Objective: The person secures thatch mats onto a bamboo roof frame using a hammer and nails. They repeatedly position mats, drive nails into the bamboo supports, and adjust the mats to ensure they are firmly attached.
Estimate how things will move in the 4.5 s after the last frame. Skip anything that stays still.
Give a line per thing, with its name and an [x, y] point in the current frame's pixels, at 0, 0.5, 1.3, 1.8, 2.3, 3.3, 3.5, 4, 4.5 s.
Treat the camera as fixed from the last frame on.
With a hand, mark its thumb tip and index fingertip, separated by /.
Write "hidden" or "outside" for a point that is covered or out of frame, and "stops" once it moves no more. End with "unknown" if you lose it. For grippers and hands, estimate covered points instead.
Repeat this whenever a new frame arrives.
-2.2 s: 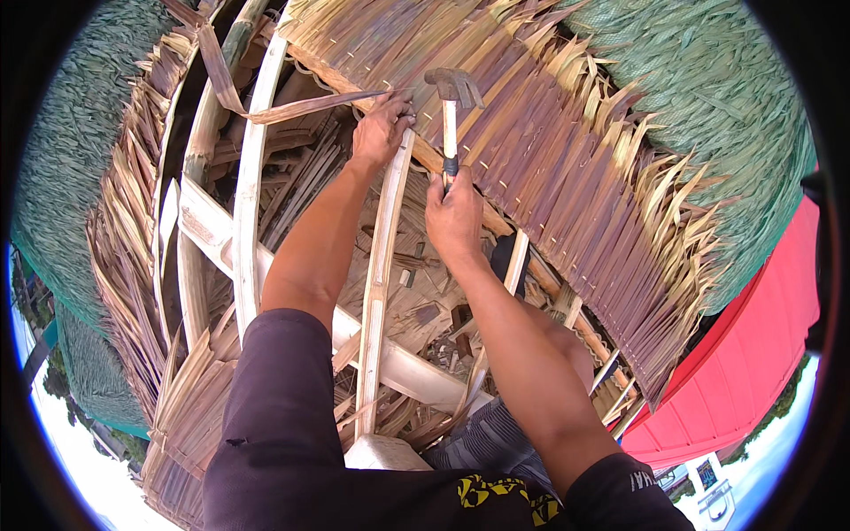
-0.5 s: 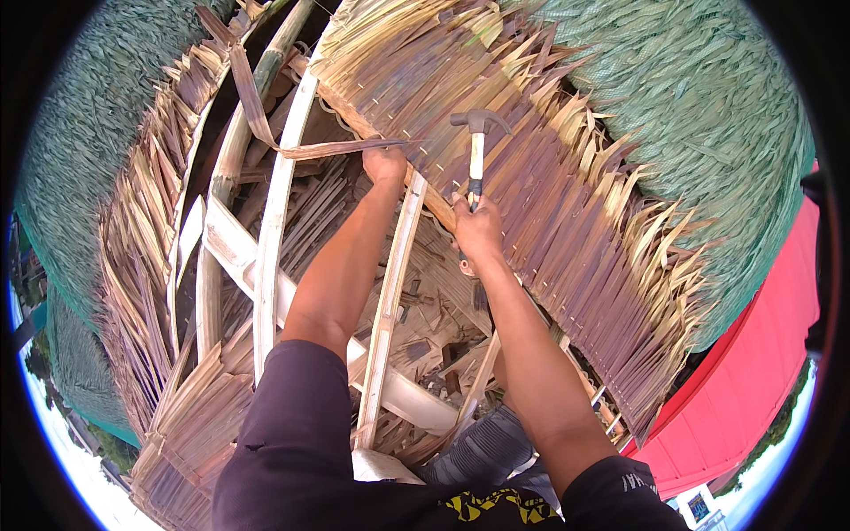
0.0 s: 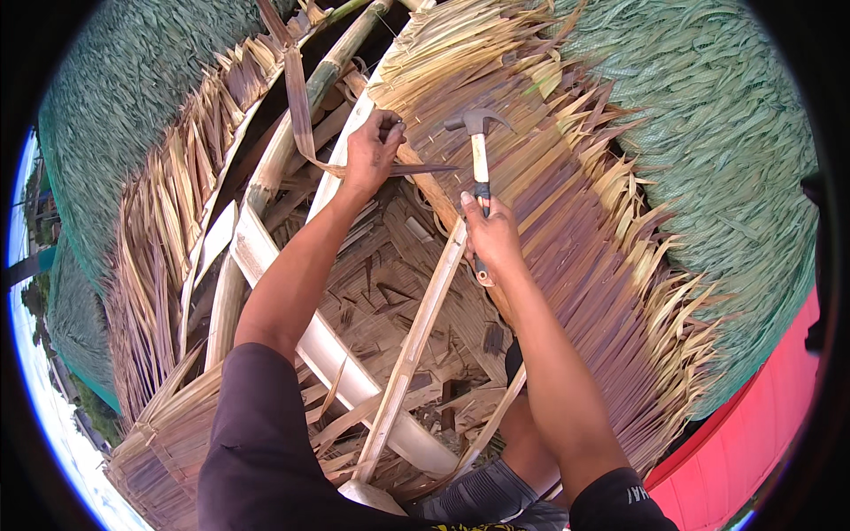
claw hammer: [479, 162] [404, 85] [444, 89] [404, 92] [519, 269] outside outside outside outside
left hand: [403, 131]/[399, 125] [377, 96]/[375, 92] [357, 96]/[364, 82] [353, 100]/[352, 79] [413, 357]/[408, 311] outside outside outside outside
right hand: [462, 195]/[470, 215] [417, 132]/[423, 126] [414, 125]/[425, 122] [425, 148]/[438, 142] [540, 314]/[548, 306] outside outside outside outside

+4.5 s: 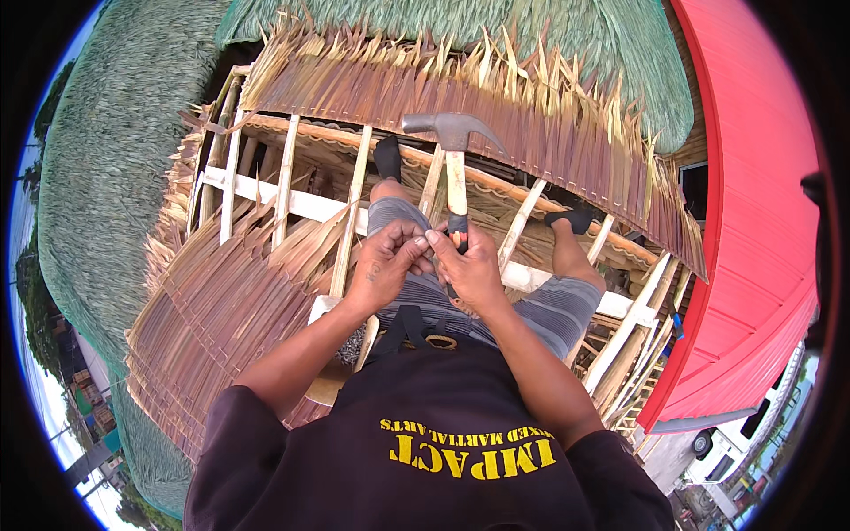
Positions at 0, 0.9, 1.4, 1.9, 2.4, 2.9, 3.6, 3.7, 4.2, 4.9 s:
claw hammer: [456, 179] [468, 144] [460, 152] [491, 153] [457, 153] [481, 153] [561, 195] [555, 197] [549, 191] [551, 198]
brown palm thatch mat: [478, 117] [460, 114] [457, 112] [458, 119] [455, 117] [467, 167] [467, 167] [522, 138] [513, 140] [505, 141]
left hand: [421, 238]/[424, 239] [442, 148]/[441, 144] [438, 145]/[436, 140] [428, 147]/[421, 149] [429, 146]/[423, 148] [432, 150]/[424, 145] [539, 185]/[541, 181] [538, 182]/[541, 178] [535, 185]/[535, 181] [519, 177]/[515, 179]
right hand: [432, 235]/[435, 237] [464, 163]/[470, 162] [464, 175]/[471, 174] [473, 165]/[478, 158] [467, 164]/[473, 163] [478, 175]/[482, 179] [550, 203]/[549, 212] [546, 205]/[545, 216] [546, 208]/[548, 213] [545, 213]/[543, 220]

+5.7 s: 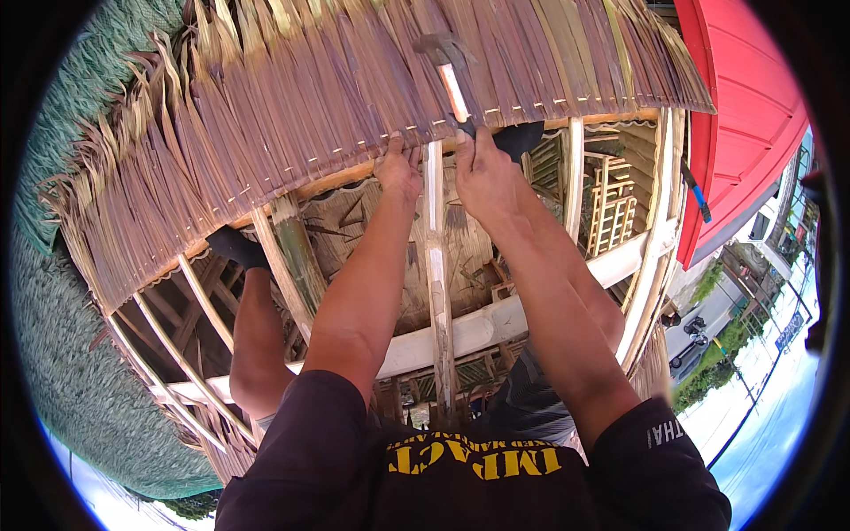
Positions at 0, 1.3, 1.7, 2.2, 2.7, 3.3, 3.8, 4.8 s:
claw hammer: [453, 93] [347, 505] [339, 504] [398, 494] [640, 182] [612, 142] [594, 140] [600, 147]
brown palm thatch mat: [325, 100] [250, 142] [250, 142] [250, 142] [250, 142] [431, 67] [448, 55] [450, 61]
left hand: [398, 134]/[394, 136] [383, 485]/[377, 476] [389, 500]/[380, 497] [407, 501]/[400, 497] [572, 158]/[571, 146] [566, 113]/[565, 105] [563, 119]/[555, 110] [530, 116]/[529, 119]
right hand: [464, 152]/[473, 155] [388, 513]/[392, 485] [382, 511]/[392, 487] [441, 509]/[451, 465] [634, 223]/[629, 214] [614, 173]/[615, 172] [597, 169]/[599, 174] [610, 170]/[613, 170]

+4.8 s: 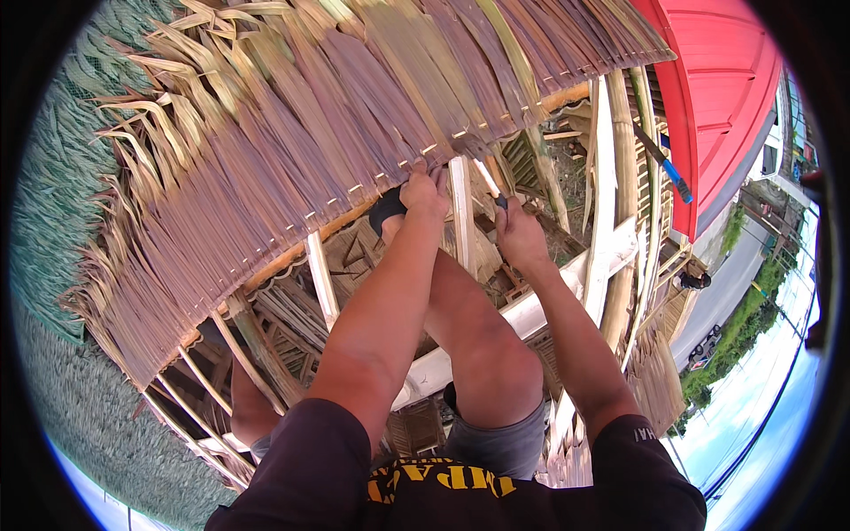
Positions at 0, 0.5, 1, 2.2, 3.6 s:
claw hammer: [486, 177] [545, 172] [587, 152] [556, 50] outside
blue-handled knife: [664, 162] [664, 162] [659, 165] [641, 89] [574, 79]
brown palm thatch mat: [305, 146] [411, 80] [411, 80] [479, 29] [488, 11]
left hand: [418, 159]/[422, 159] [547, 119]/[554, 129] [608, 203]/[611, 181] [574, 95]/[591, 69] [554, 87]/[561, 36]
right hand: [504, 201]/[512, 198] [563, 205]/[567, 194] [658, 163]/[658, 159] [617, 80]/[616, 78] [566, 90]/[573, 73]

